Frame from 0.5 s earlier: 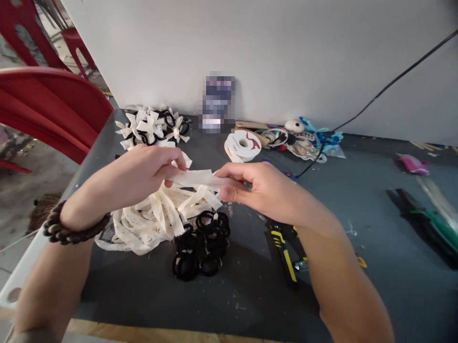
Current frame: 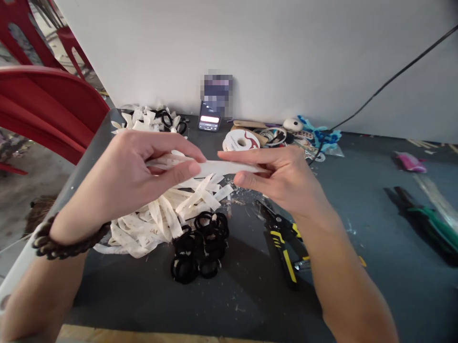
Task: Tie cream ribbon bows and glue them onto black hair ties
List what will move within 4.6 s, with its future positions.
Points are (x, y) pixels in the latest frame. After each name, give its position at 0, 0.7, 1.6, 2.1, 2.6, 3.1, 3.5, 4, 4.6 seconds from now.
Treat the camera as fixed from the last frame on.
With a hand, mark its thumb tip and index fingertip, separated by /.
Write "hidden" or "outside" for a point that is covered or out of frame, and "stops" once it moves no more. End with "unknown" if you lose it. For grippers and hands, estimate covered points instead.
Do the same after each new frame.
cream ribbon strip: (215, 168) (206, 188) (203, 200) (200, 198) (218, 199) (207, 201) (201, 201) (203, 192) (201, 193)
left hand: (202, 161)/(197, 159) (187, 179)/(191, 185) (178, 193)/(181, 201) (173, 194)/(173, 201) (191, 202)/(213, 209) (174, 190)/(230, 179) (172, 195)/(184, 196) (163, 186)/(164, 197) (169, 191)/(165, 203)
right hand: (224, 176)/(218, 158) (218, 195)/(221, 211) (221, 202)/(219, 209) (222, 199)/(224, 208) (230, 197)/(227, 202) (233, 203)/(226, 211) (229, 208)/(225, 217) (231, 189)/(226, 197) (228, 188)/(226, 192)

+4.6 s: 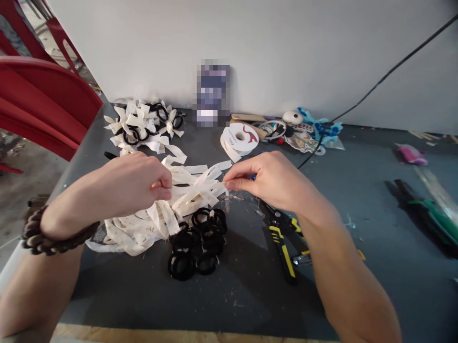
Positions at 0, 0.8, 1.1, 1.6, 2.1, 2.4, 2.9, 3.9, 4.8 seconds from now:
cream ribbon strip: (198, 190) (202, 212) (206, 206) (228, 208) (220, 188) (219, 185) (214, 180) (216, 178) (210, 179)
left hand: (164, 188)/(160, 200) (191, 232)/(171, 247) (177, 268)/(143, 258) (210, 206)/(197, 221) (217, 190)/(202, 202) (193, 193)/(188, 205) (179, 188)/(175, 189) (187, 205)/(175, 200) (200, 147)/(185, 157)
right hand: (225, 183)/(223, 188) (219, 193)/(212, 200) (216, 202)/(215, 207) (258, 211)/(247, 213) (256, 166)/(250, 181) (250, 167)/(248, 177) (226, 163)/(230, 167) (231, 154)/(232, 160) (241, 166)/(241, 166)

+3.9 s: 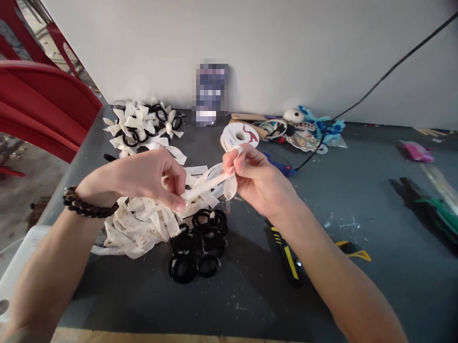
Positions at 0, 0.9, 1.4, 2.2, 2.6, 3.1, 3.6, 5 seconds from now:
cream ribbon strip: (215, 180) (208, 182) (224, 174) (225, 173) (223, 173) (208, 201) (222, 184) (221, 177)
left hand: (186, 208)/(174, 203) (196, 150)/(182, 160) (236, 186)/(217, 179) (231, 183)/(224, 160) (225, 174)/(222, 155) (193, 203)/(192, 204) (207, 191)/(207, 185) (226, 181)/(211, 177)
right hand: (230, 156)/(231, 161) (239, 168)/(239, 168) (229, 170)/(233, 173) (220, 178)/(238, 177) (227, 166)/(226, 169) (215, 206)/(216, 206) (235, 193)/(235, 186) (224, 171)/(224, 165)

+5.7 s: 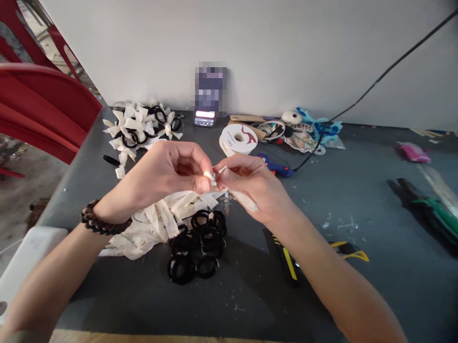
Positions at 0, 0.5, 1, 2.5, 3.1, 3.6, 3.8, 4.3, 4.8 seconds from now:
cream ribbon strip: (216, 179) (210, 183) (208, 182) (210, 178) (206, 174) (206, 175) (206, 175) (205, 175) (202, 178)
left hand: (227, 193)/(210, 178) (222, 204)/(207, 183) (220, 198)/(208, 181) (218, 188)/(201, 184) (210, 180)/(200, 179) (207, 180)/(198, 182) (208, 183)/(199, 185) (206, 183)/(196, 183) (204, 177)/(196, 176)
right hand: (220, 174)/(219, 168) (201, 190)/(218, 179) (199, 189)/(213, 183) (208, 168)/(217, 169) (206, 175)/(207, 178) (209, 177)/(207, 184) (211, 179)/(207, 184) (211, 178)/(207, 187) (200, 185)/(196, 177)

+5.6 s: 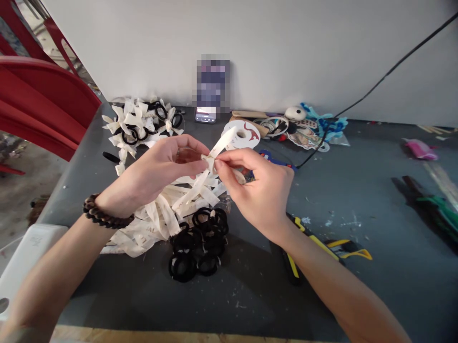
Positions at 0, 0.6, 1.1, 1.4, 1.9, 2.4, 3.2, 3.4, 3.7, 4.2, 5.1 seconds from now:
cream ribbon strip: (213, 160) (211, 165) (218, 160) (220, 158) (214, 165) (216, 164) (210, 171) (215, 172) (207, 163) (210, 166) (215, 175)
left hand: (211, 166)/(211, 160) (209, 159)/(203, 164) (201, 152)/(199, 159) (201, 149)/(197, 160) (223, 166)/(211, 150) (221, 164)/(217, 163) (218, 180)/(219, 182) (221, 182)/(214, 188) (219, 155)/(206, 162) (219, 164)/(207, 172) (224, 189)/(216, 190)
right hand: (221, 162)/(215, 165) (217, 162)/(217, 167) (227, 151)/(232, 160) (232, 149)/(235, 159) (216, 160)/(222, 166) (220, 159)/(223, 167) (214, 164)/(210, 168) (213, 162)/(215, 169) (210, 163)/(210, 164) (216, 163)/(217, 167) (212, 160)/(213, 172)

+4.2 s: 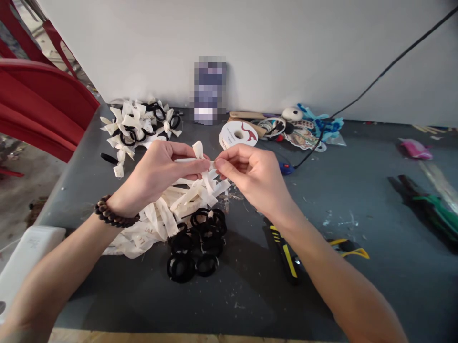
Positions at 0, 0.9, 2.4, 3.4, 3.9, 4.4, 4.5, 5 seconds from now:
cream ribbon strip: (208, 167) (212, 176) (207, 178) (206, 166) (211, 169) (214, 176) (215, 175) (209, 164)
left hand: (216, 165)/(205, 173) (222, 190)/(214, 191) (214, 194)/(201, 199) (227, 172)/(213, 179) (219, 170)/(215, 174) (219, 184)/(215, 191) (221, 186)/(213, 194) (224, 171)/(214, 172)
right hand: (213, 164)/(215, 168) (209, 162)/(210, 173) (205, 175)/(203, 174) (215, 163)/(217, 168) (221, 155)/(218, 157) (212, 164)/(215, 172) (210, 164)/(215, 173) (217, 156)/(213, 161)

